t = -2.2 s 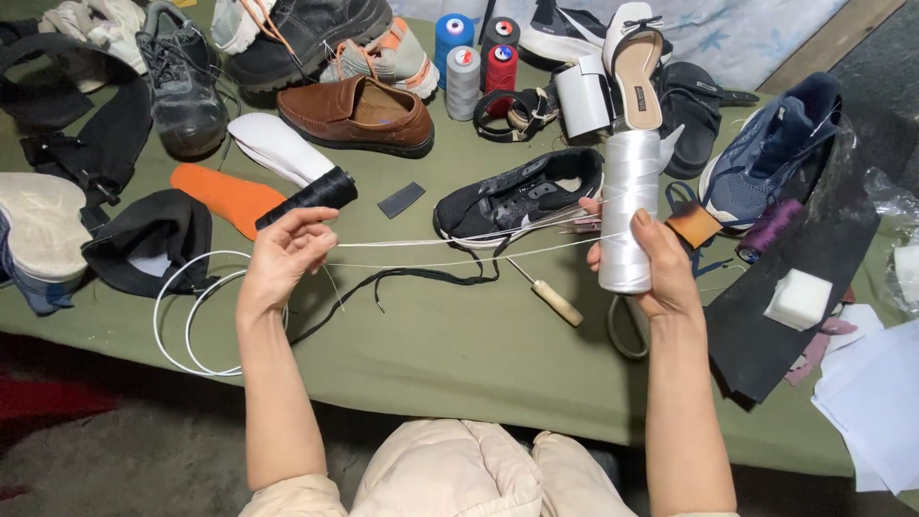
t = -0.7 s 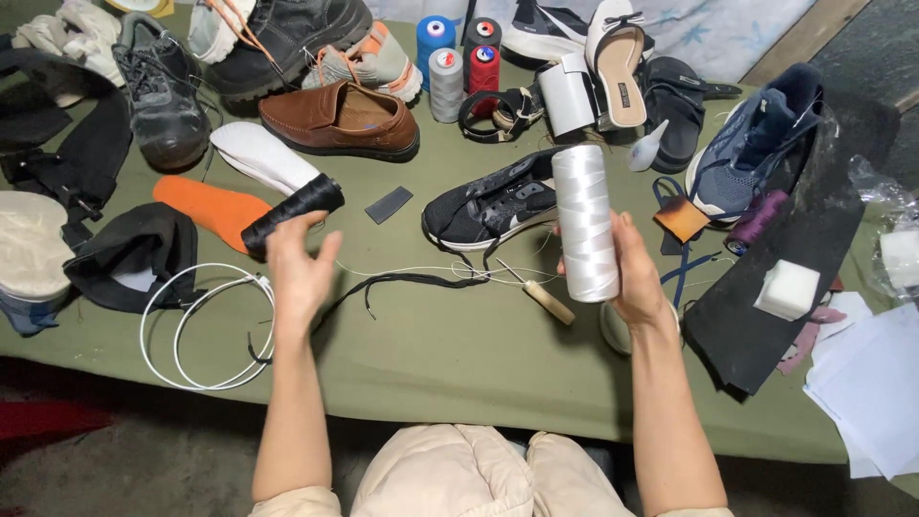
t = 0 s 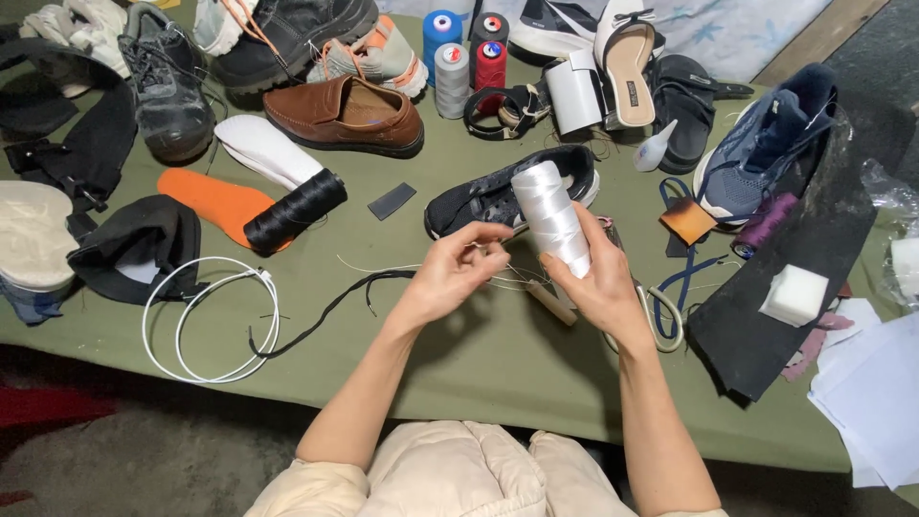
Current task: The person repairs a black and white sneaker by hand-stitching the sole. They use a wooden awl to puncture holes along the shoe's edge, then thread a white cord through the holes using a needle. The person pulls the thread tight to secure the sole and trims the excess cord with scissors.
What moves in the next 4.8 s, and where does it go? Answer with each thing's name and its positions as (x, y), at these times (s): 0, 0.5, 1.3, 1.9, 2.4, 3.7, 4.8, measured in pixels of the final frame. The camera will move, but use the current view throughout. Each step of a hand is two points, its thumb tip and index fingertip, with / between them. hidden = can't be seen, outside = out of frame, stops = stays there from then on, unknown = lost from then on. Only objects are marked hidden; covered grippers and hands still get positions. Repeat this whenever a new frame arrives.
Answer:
large white thread spool: (551, 218) (557, 217) (543, 223) (557, 219) (552, 236) (741, 222) (736, 221)
length of white thread: (503, 270) (511, 264) (529, 275) (500, 251) (400, 177) (463, 160) (478, 165)
left hand: (505, 261)/(509, 232) (496, 277)/(504, 267) (528, 289)/(534, 269) (475, 262)/(485, 261) (284, 133)/(300, 162) (207, 119)/(212, 142) (214, 105)/(235, 121)
right hand: (543, 262)/(567, 207) (546, 257)/(575, 199) (542, 266)/(570, 197) (556, 260)/(585, 194) (554, 277)/(573, 211) (764, 251)/(716, 196) (754, 236)/(717, 202)

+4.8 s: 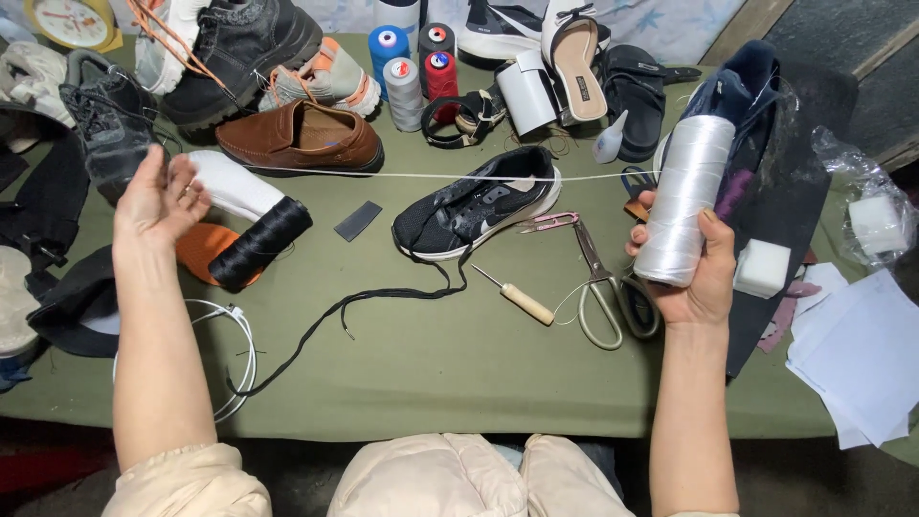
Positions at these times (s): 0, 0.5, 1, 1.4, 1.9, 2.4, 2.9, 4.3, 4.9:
large white thread spool: (685, 201) (484, 269) (341, 307) (163, 327) (193, 280) (284, 266) (280, 265) (273, 292) (273, 292)
wooden-handled awl: (521, 300) (517, 296) (513, 292) (510, 289) (550, 285) (478, 223) (600, 188) (785, 154) (768, 205)
length of white thread: (431, 175) (415, 219) (467, 283) (454, 294) (442, 300) (453, 290) (450, 295) (550, 211) (555, 233)
left hand: (158, 146)/(183, 159) (511, 293)/(501, 252) (352, 294)/(364, 284) (150, 326)/(192, 300) (231, 272)/(217, 257) (301, 289)/(271, 265) (295, 297)/(256, 256) (385, 256)/(392, 258) (405, 224)/(405, 232)
right hand: (702, 215)/(667, 184) (475, 295)/(502, 234) (486, 302)/(483, 272) (510, 310)/(524, 287) (556, 303)/(562, 282) (473, 238)/(483, 225) (578, 192)/(581, 194) (748, 141)/(754, 135) (735, 208)/(732, 201)

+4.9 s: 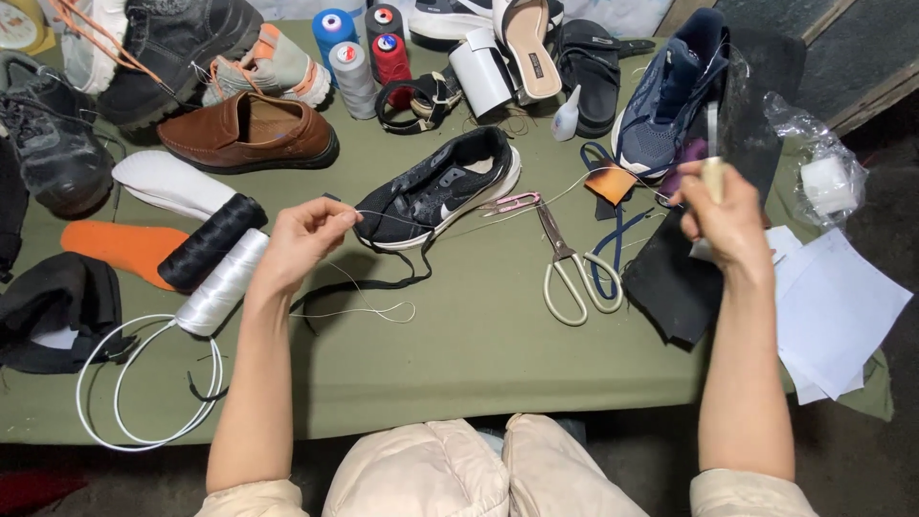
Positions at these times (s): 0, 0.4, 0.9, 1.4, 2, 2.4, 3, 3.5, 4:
wooden-handled awl: (712, 175) (615, 202) (587, 237) stops
large metal scissors: (566, 258) (566, 258) (566, 257) (579, 287) (429, 327) (423, 324) (412, 305) (409, 301) (407, 299)
length of white thread: (510, 215) (467, 216) (457, 207) (453, 198) (451, 213) (437, 224) (448, 255) (455, 254) (463, 261)
left hand: (355, 215)/(357, 224) (326, 204)/(332, 204) (318, 188)/(326, 186) (305, 169)/(315, 169) (327, 199)/(333, 195) (334, 218)/(338, 211) (359, 238)/(367, 235) (377, 250)/(382, 246) (389, 236)/(410, 243)
right hand: (685, 180)/(682, 173) (613, 214)/(631, 188) (565, 295)/(587, 271) (587, 326)/(596, 300) (431, 356)/(429, 335) (441, 344)/(424, 345) (439, 321)/(414, 330) (436, 313)/(420, 325) (443, 309)/(426, 322)

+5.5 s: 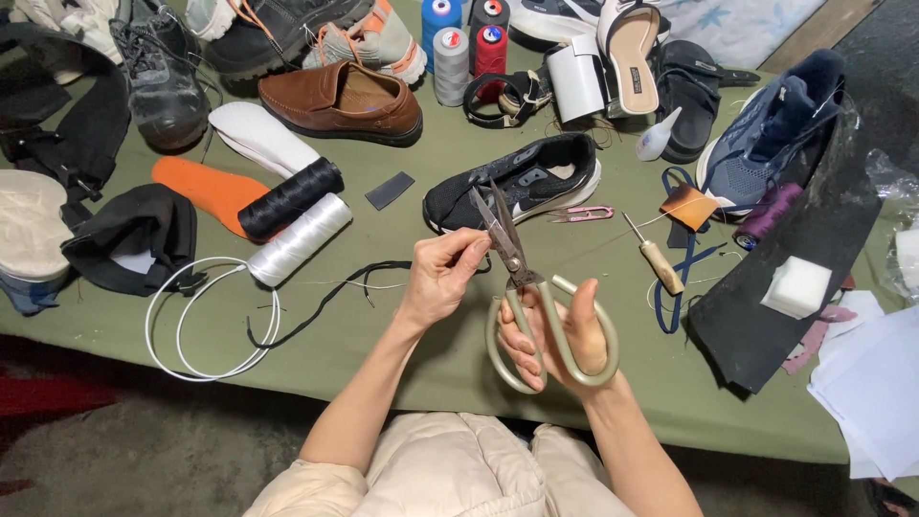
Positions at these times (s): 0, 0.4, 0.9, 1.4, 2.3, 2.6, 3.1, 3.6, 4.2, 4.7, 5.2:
large white thread spool: (300, 240) (300, 240) (300, 240) (300, 240) (310, 226) (276, 198) (250, 157) (248, 171) stops
large metal scissors: (523, 280) (636, 251) (602, 315) (624, 315) stops
length of white thread: (553, 257) (545, 265) (531, 254) (535, 237) (579, 246) (581, 245) (608, 231) (530, 261) (452, 229) (427, 247) (404, 241)
left hand: (484, 237)/(496, 250) (469, 246)/(486, 252) (447, 192)/(468, 200) (402, 192)/(421, 183) (308, 252)/(294, 220) (284, 225)/(256, 185) (260, 186)/(220, 148) (522, 277)/(532, 256) (274, 200)/(274, 199) (490, 263)/(487, 216) (489, 252)/(493, 249)
right hand: (601, 283)/(496, 317) (636, 267)/(610, 263) (611, 342)/(628, 317) (551, 246)/(533, 242) (641, 249)/(628, 247) (647, 254)/(633, 249) (692, 221)/(669, 218) (541, 261)/(530, 260) (630, 266)/(621, 263) (546, 269)/(540, 269) (605, 269)/(611, 262)

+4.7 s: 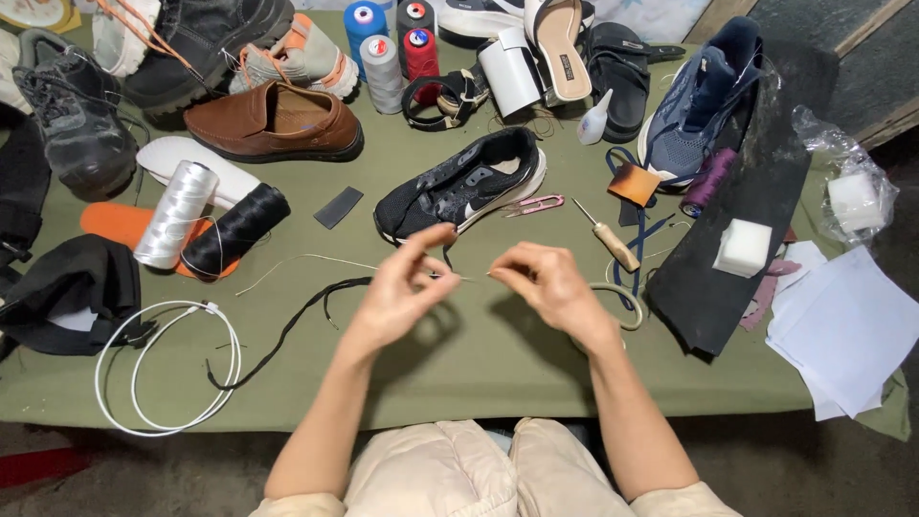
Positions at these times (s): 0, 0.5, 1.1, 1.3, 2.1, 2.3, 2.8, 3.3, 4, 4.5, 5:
wooden-handled awl: (612, 241) (612, 241) (612, 241) (612, 241) (612, 241) (612, 241) (612, 241) (605, 227) (610, 224) (613, 222) (570, 238)
large metal scissors: (610, 302) (610, 302) (567, 298) (610, 298) (633, 234) (685, 232) (667, 260) stops
pink thread snips: (537, 205) (537, 205) (537, 205) (537, 205) (537, 205) (537, 205) (537, 205) (537, 205) (576, 214) (657, 196) (657, 196)
length of white thread: (376, 267) (357, 262) (345, 261) (340, 260) (346, 260) (350, 261) (349, 261) (345, 261) (350, 263) (350, 264) (333, 269)
left hand: (443, 273)/(433, 227) (443, 261)/(447, 258) (422, 260)/(425, 258) (414, 259)/(418, 257) (416, 262)/(420, 261) (416, 265)/(418, 264) (413, 271)/(416, 270) (407, 272)/(411, 271) (416, 276)/(420, 275) (413, 279)/(417, 278) (433, 262)/(435, 259)
right hand: (498, 271)/(493, 273) (558, 261)/(563, 253) (547, 302)/(552, 286) (591, 264)/(597, 251) (642, 203)/(654, 206) (699, 197)/(719, 195) (648, 232)/(672, 215) (605, 242)/(618, 227) (584, 225)/(597, 219) (602, 240)/(624, 226) (556, 259)/(549, 229)

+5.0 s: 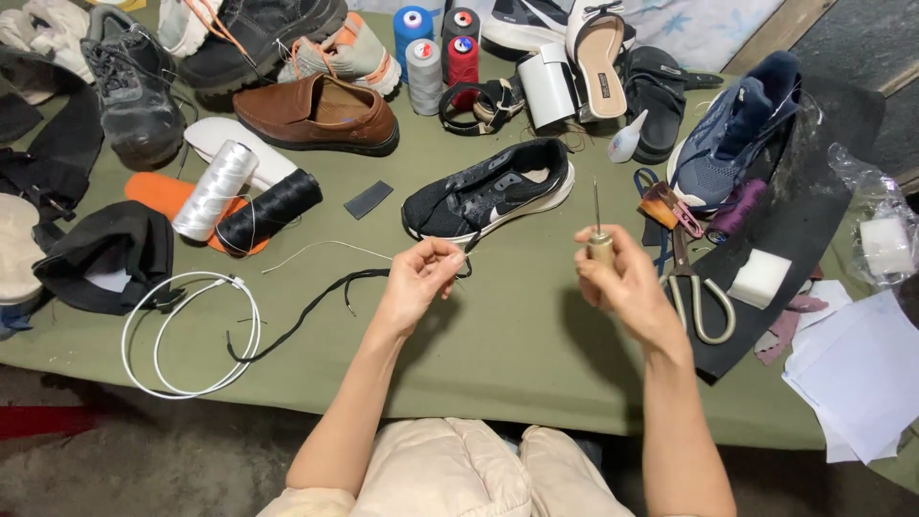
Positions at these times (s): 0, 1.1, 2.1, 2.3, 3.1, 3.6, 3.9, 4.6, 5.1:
wooden-handled awl: (600, 244) (567, 250) (542, 260) (507, 287) (522, 274) (578, 259) (581, 261) (582, 269) (589, 301)
black and white sneaker with loose lace: (488, 191) (488, 191) (488, 191) (488, 191) (488, 191) (488, 191) (492, 189) (513, 197) (512, 230)
length of white thread: (366, 251) (440, 256) (452, 226) (448, 227) (449, 223) (539, 239) stops
left hand: (460, 257)/(461, 255) (342, 235)/(330, 209) (474, 240)/(472, 236) (469, 236)/(469, 231) (461, 234)/(464, 227) (501, 246)/(499, 221) (511, 173)/(506, 143) (518, 200)/(532, 181) (525, 251)/(528, 245)
right hand: (582, 266)/(578, 236) (539, 250)/(541, 266) (526, 267)/(524, 260) (505, 305)/(491, 271) (525, 285)/(512, 260) (566, 279)/(561, 247) (563, 281)/(556, 250) (560, 283)/(554, 254) (567, 304)/(563, 280)

